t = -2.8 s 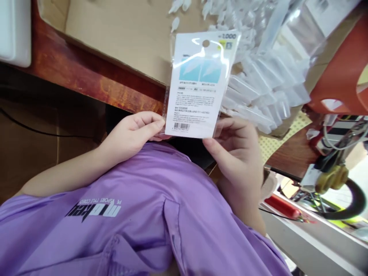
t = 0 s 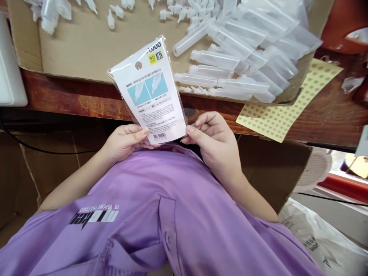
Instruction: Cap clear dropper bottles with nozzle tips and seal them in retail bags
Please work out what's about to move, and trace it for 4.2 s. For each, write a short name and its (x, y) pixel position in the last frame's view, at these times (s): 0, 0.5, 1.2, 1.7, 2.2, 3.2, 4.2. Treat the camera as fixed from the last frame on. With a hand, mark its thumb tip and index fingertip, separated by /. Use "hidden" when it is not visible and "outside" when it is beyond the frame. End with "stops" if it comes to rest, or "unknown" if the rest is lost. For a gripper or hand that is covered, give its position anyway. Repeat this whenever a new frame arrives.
clear retail bag with printed card: (151, 94) (148, 101) (198, 88) (240, 93) hidden hidden hidden
left hand: (153, 130)/(155, 137) (142, 138)/(147, 138) (178, 158)/(182, 121) (178, 154)/(196, 140) outside unknown
right hand: (184, 127)/(193, 127) (173, 132)/(178, 135) (194, 155)/(199, 141) (248, 154)/(250, 155) (335, 131)/(314, 127) (246, 79)/(230, 71) (138, 18)/(141, 36)

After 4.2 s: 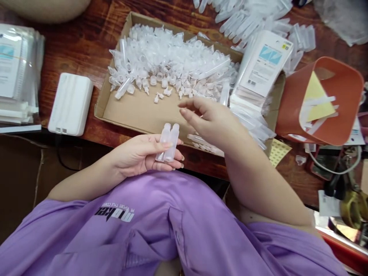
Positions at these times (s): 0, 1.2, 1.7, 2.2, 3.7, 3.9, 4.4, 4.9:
pair of clear dropper bottles: hidden hidden (168, 160) (168, 160) (170, 164) (170, 167) (165, 165) (150, 164)
white nozzle tip: hidden hidden (183, 146) (181, 156) (183, 160) (183, 159) (182, 155) (167, 152)
white nozzle tip: hidden hidden hidden (165, 99) (179, 160) (179, 164) (171, 153) (150, 150)
left hand: (175, 149)/(180, 146) (164, 153)/(171, 157) (179, 162)/(178, 161) (182, 165)/(171, 173) (180, 170)/(172, 176) (179, 172)/(170, 179) (178, 167)/(171, 178) (163, 163)/(166, 167)
right hand: (181, 112)/(177, 115) (154, 113)/(151, 111) (184, 146)/(184, 147) (186, 153)/(185, 160) (181, 156)/(181, 157) (179, 161)/(179, 162) (165, 119)/(163, 120) (135, 95)/(133, 89)

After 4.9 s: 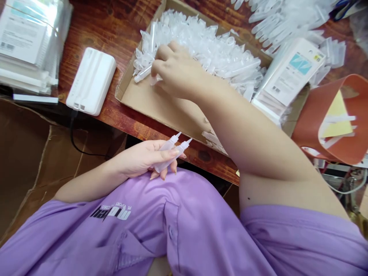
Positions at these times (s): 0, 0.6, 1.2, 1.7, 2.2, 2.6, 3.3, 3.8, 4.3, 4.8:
pair of clear dropper bottles: (168, 152) (183, 155) (191, 164) (196, 162) (178, 152) (167, 148) (175, 151) (187, 165) (194, 169) (202, 174)
white nozzle tip: (187, 143) (203, 153) hidden hidden hidden hidden hidden hidden hidden hidden
white nozzle tip: (177, 136) (198, 142) (210, 163) (223, 164) (201, 149) (176, 136) (185, 141) hidden hidden hidden
clear pointed cap: hidden (205, 153) (209, 169) (213, 167) (197, 157) (186, 147) (195, 152) (208, 170) (210, 176) (215, 180)
clear pointed cap: hidden hidden hidden hidden hidden hidden (193, 132) (197, 159) (206, 164) (206, 170)
left hand: (184, 152)/(183, 158) (200, 163)/(186, 170) (205, 178)/(197, 172) (210, 173)/(200, 168) (194, 165)/(183, 164) (179, 154)/(172, 164) (189, 159)/(175, 170) (203, 177)/(182, 182) (210, 182)/(188, 186) (216, 188)/(195, 190)
right hand: (158, 80)/(156, 75) (206, 156)/(197, 156) (208, 173)/(199, 166) (211, 172)/(205, 170) (196, 159)/(192, 161) (172, 70)/(171, 66) (195, 140)/(190, 131) (198, 156)/(194, 158) (204, 166)/(198, 162) (212, 170)/(203, 169)

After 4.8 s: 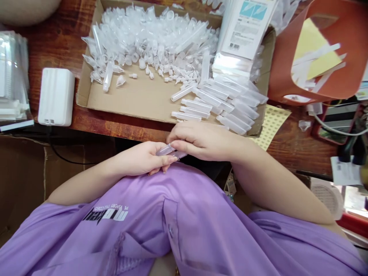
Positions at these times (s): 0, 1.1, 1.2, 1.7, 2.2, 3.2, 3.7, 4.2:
pair of clear dropper bottles: (168, 152) (236, 110) (273, 106) (273, 123) (275, 119) (185, 130) (174, 134) hidden
clear retail bag with printed card: (248, 23) (248, 23) (248, 23) (252, 9) outside (184, 70) (166, 93) (163, 103)
white adhesive liner strip: hidden hidden hidden hidden (236, 39) (214, 120) (180, 141) (172, 161)
left hand: (182, 161)/(166, 169) (271, 99)/(244, 113) (341, 101)/(265, 126) (253, 25)/(219, 6) outside (184, 93)/(190, 84) (168, 99)/(178, 92) (169, 120)/(173, 112)
right hand: (171, 145)/(173, 148) (243, 125)/(215, 138) (259, 124)/(228, 138) (270, 131)/(233, 138) (271, 128)/(233, 137) (189, 129)/(171, 147) (176, 154)/(188, 97) (175, 127)/(180, 103)

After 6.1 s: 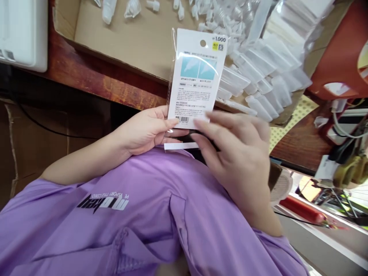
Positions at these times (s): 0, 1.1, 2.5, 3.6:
clear retail bag with printed card: (197, 83) (214, 86) (215, 90) (213, 79)
white adhesive liner strip: (181, 146) (256, 156) hidden hidden
left hand: (182, 121)/(194, 112) (197, 123)/(205, 112) (195, 122)/(202, 114) (192, 118)/(195, 114)
right hand: (189, 138)/(186, 120) (276, 160)/(271, 165) outside (189, 141)/(181, 140)

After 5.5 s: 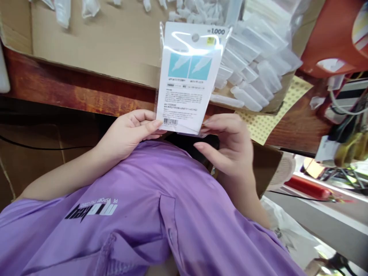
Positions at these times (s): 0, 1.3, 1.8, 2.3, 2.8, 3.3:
clear retail bag with printed card: (189, 81) (175, 105) (241, 143) hidden hidden hidden
left hand: (166, 120)/(164, 121) (152, 132)/(148, 137) (214, 175)/(213, 190) unknown
right hand: (193, 143)/(202, 129) (201, 134)/(194, 140) (307, 188)/(270, 183) (335, 144)/(329, 143) outside outside

